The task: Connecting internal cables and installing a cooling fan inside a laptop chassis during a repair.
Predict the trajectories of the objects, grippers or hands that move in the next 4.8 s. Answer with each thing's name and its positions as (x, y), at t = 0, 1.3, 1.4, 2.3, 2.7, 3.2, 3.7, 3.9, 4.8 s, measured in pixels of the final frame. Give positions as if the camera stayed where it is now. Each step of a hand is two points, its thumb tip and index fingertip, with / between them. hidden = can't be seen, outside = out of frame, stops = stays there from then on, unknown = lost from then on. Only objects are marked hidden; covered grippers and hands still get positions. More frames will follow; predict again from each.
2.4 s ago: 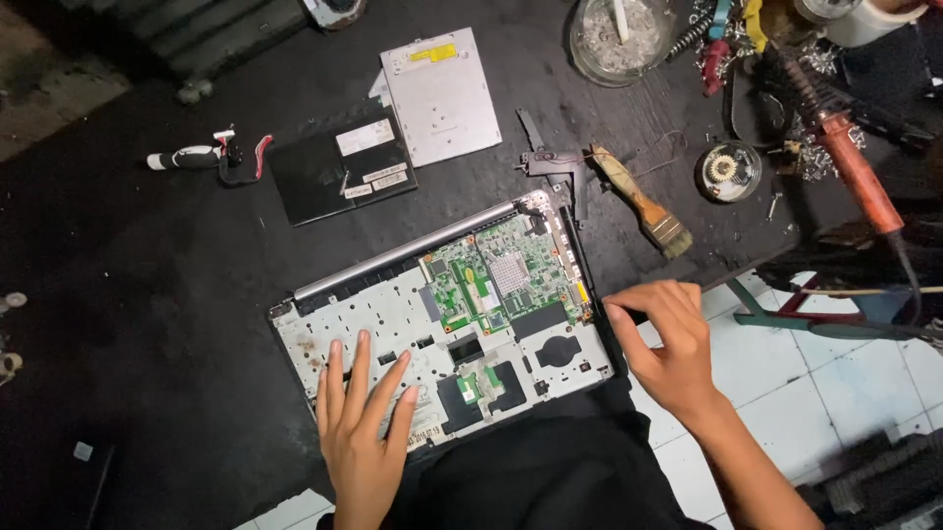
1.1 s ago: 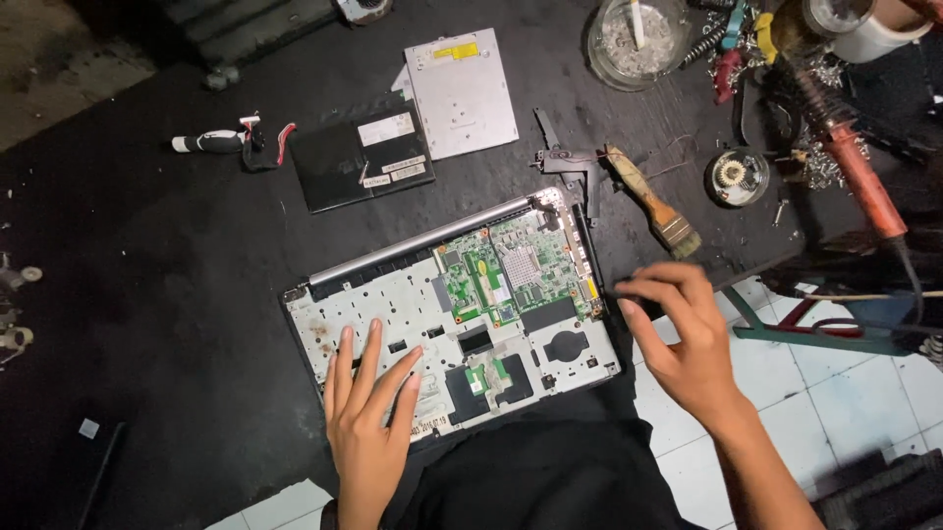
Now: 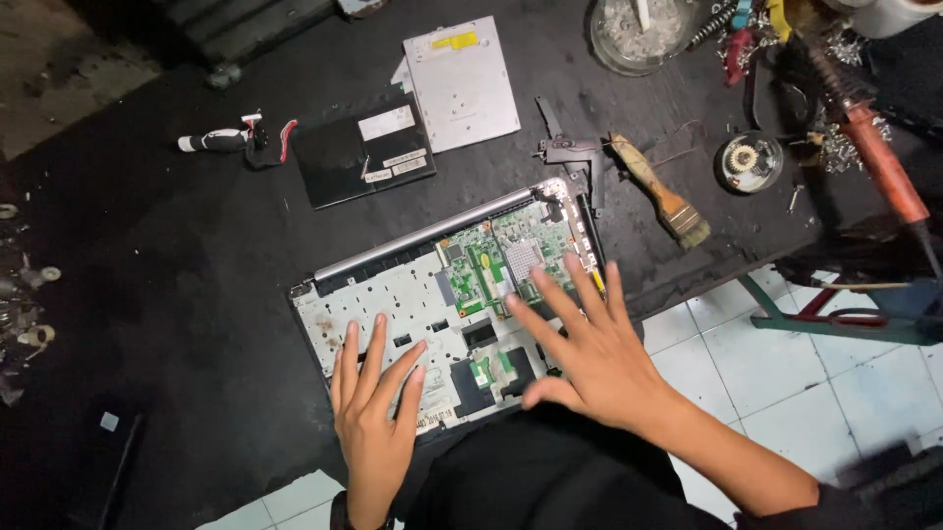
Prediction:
left hand: (421, 375)/(425, 344) (395, 389)/(400, 340) (355, 356)/(356, 311) (430, 274)/(438, 242) (424, 370)/(411, 319) (441, 362)/(426, 312) (437, 361)/(422, 310) (436, 362)/(420, 305) outside
right hand: (522, 407)/(510, 299) (527, 353)/(531, 278) (539, 354)/(532, 276) (629, 406)/(619, 318) (660, 425)/(722, 396) (581, 381)/(605, 310) (577, 423)/(585, 353) (661, 434)/(756, 450) (585, 373)/(590, 328)

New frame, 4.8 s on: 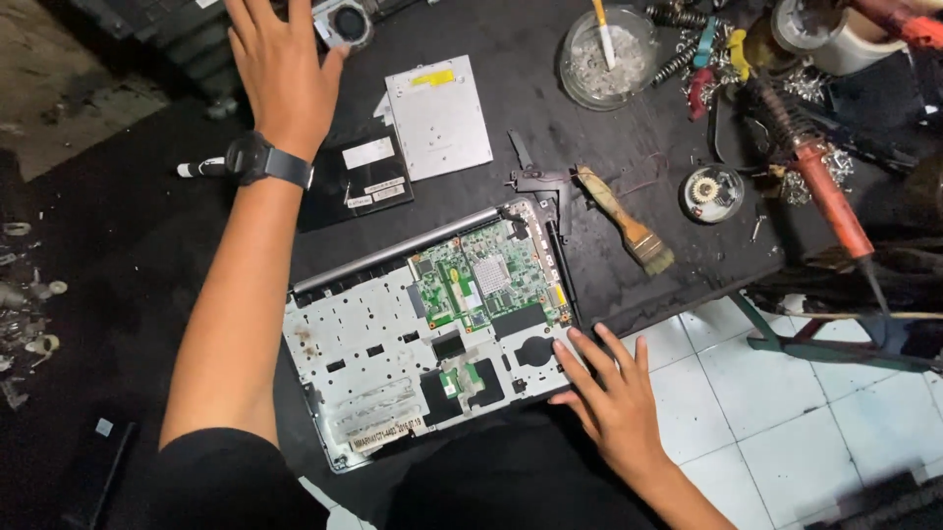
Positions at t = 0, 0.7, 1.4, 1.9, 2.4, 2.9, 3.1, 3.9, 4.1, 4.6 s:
silver laptop cooling fan: (345, 22) (318, 56) (532, 375) (527, 357) (525, 346) stops
left hand: (337, 37)/outside (324, 50)/(298, 70) (521, 384)/(518, 358) (517, 368)/(513, 355) (529, 364)/(518, 326) (537, 366)/(520, 325) (539, 370)/(519, 321) (538, 370)/(521, 321) (539, 370)/(522, 319) (543, 360)/(530, 317)
right hand: (554, 391)/(557, 348) (552, 386)/(555, 341) (561, 360)/(551, 339) (555, 330)/(551, 323) (557, 332)/(561, 308) (554, 326)/(554, 316) (551, 327)/(551, 314) (553, 329)/(554, 325) (552, 320)/(551, 320) (552, 317)/(552, 316)

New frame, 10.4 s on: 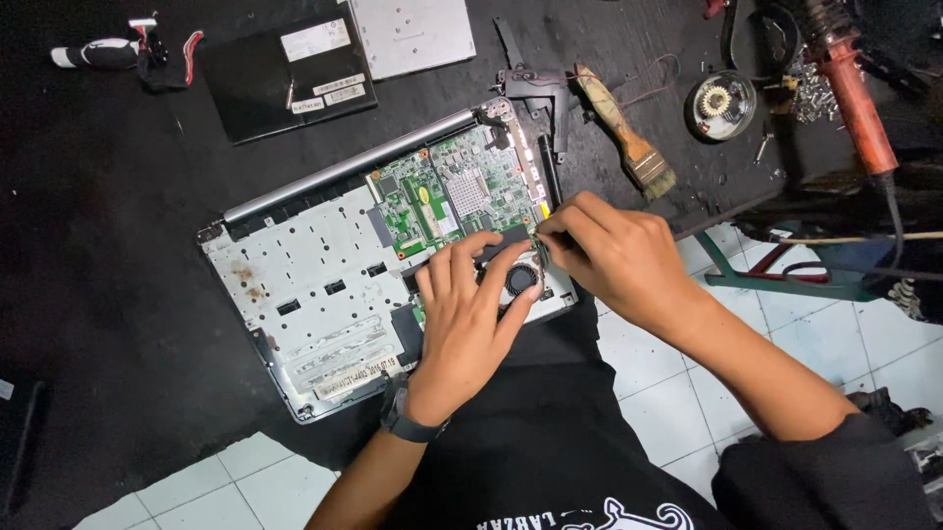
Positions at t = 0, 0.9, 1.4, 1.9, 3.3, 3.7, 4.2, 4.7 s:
black precision screwdriver: (551, 171) (551, 171) (551, 171) (551, 171) (653, 233) (702, 267) (652, 438) (604, 478)
left hand: (534, 289)/(527, 248) (521, 295)/(509, 259) (517, 297)/(511, 257) (459, 314)/(463, 288) outside/(385, 7) (448, 179)/(468, 179) (473, 361)/(486, 368) (475, 347)/(489, 350)
right hand: (556, 235)/(552, 231) (575, 280)/(570, 271) (561, 286)/(559, 276) (586, 204)/(566, 168) (624, 264)/(683, 174) (648, 269)/(717, 208) (570, 409)/(552, 372) (525, 424)/(539, 380)

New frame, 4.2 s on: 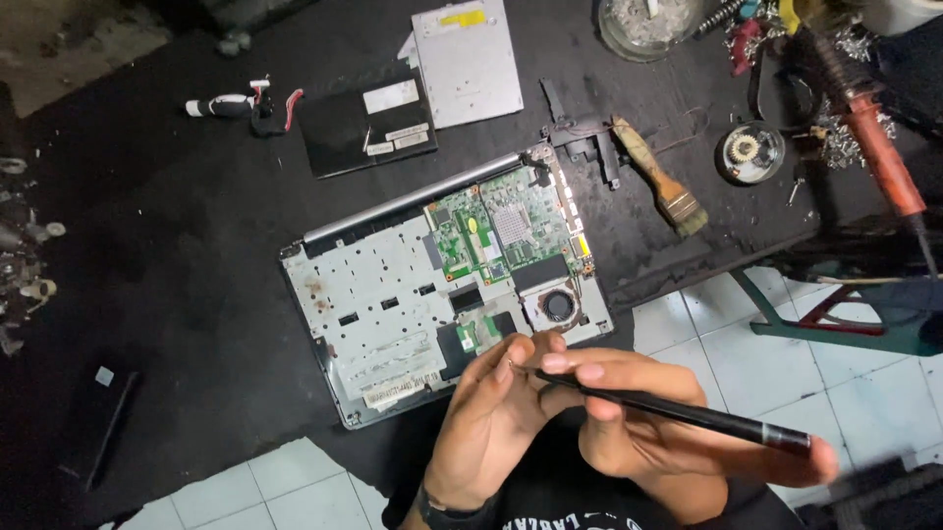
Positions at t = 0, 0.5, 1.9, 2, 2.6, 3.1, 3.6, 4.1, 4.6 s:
black precision screwdriver: (670, 411) (637, 441) (661, 386) (663, 383) (675, 306) (641, 322) (618, 336) (623, 337) (624, 332)
tiny screw: (519, 367) (521, 351) (535, 333) (536, 334) (586, 306) (582, 316) stops
left hand: (512, 360)/(524, 369) (514, 350)/(526, 355) (526, 329)/(547, 329) (526, 330)/(546, 328) (545, 325)/(545, 294) (554, 325)/(546, 284) (546, 320)/(543, 282) stops
right hand: (600, 403)/(584, 373) (558, 417)/(572, 378) (581, 369)/(598, 344) (583, 364)/(598, 341) (630, 307)/(728, 314) (611, 325)/(693, 312) (583, 338)/(643, 346) (589, 330)/(610, 324) (596, 334)/(654, 332)

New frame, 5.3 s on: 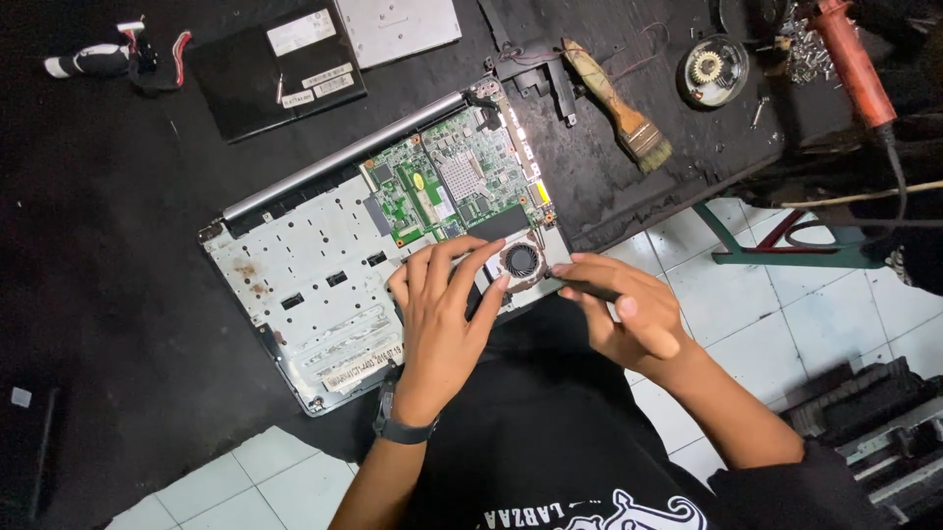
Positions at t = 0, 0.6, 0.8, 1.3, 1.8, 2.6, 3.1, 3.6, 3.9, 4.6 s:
black precision screwdriver: (589, 289) (642, 280) (593, 338) (556, 343) (550, 345) (611, 363) (644, 424) (635, 406) (620, 419) (638, 385)
tiny screw: hidden hidden hidden hidden hidden hidden (506, 342) (510, 333) (509, 330) (527, 319)
left hand: (506, 276)/(503, 245) (503, 278)/(502, 246) (502, 278)/(501, 245) (415, 155)/(416, 119) (379, 14)/(372, 16) (389, 254)/(343, 215) (503, 335)/(481, 327) (508, 337)/(479, 332) (509, 334)/(481, 333) (502, 337)/(491, 277)
right hand: (568, 286)/(618, 298) (607, 299)/(700, 250) (586, 358)/(627, 276) (552, 335)/(559, 292) (550, 335)/(561, 291) (601, 373)/(604, 303) (594, 424)/(580, 374) (590, 412)/(575, 361) (558, 413)/(581, 366) (576, 370)/(602, 345)

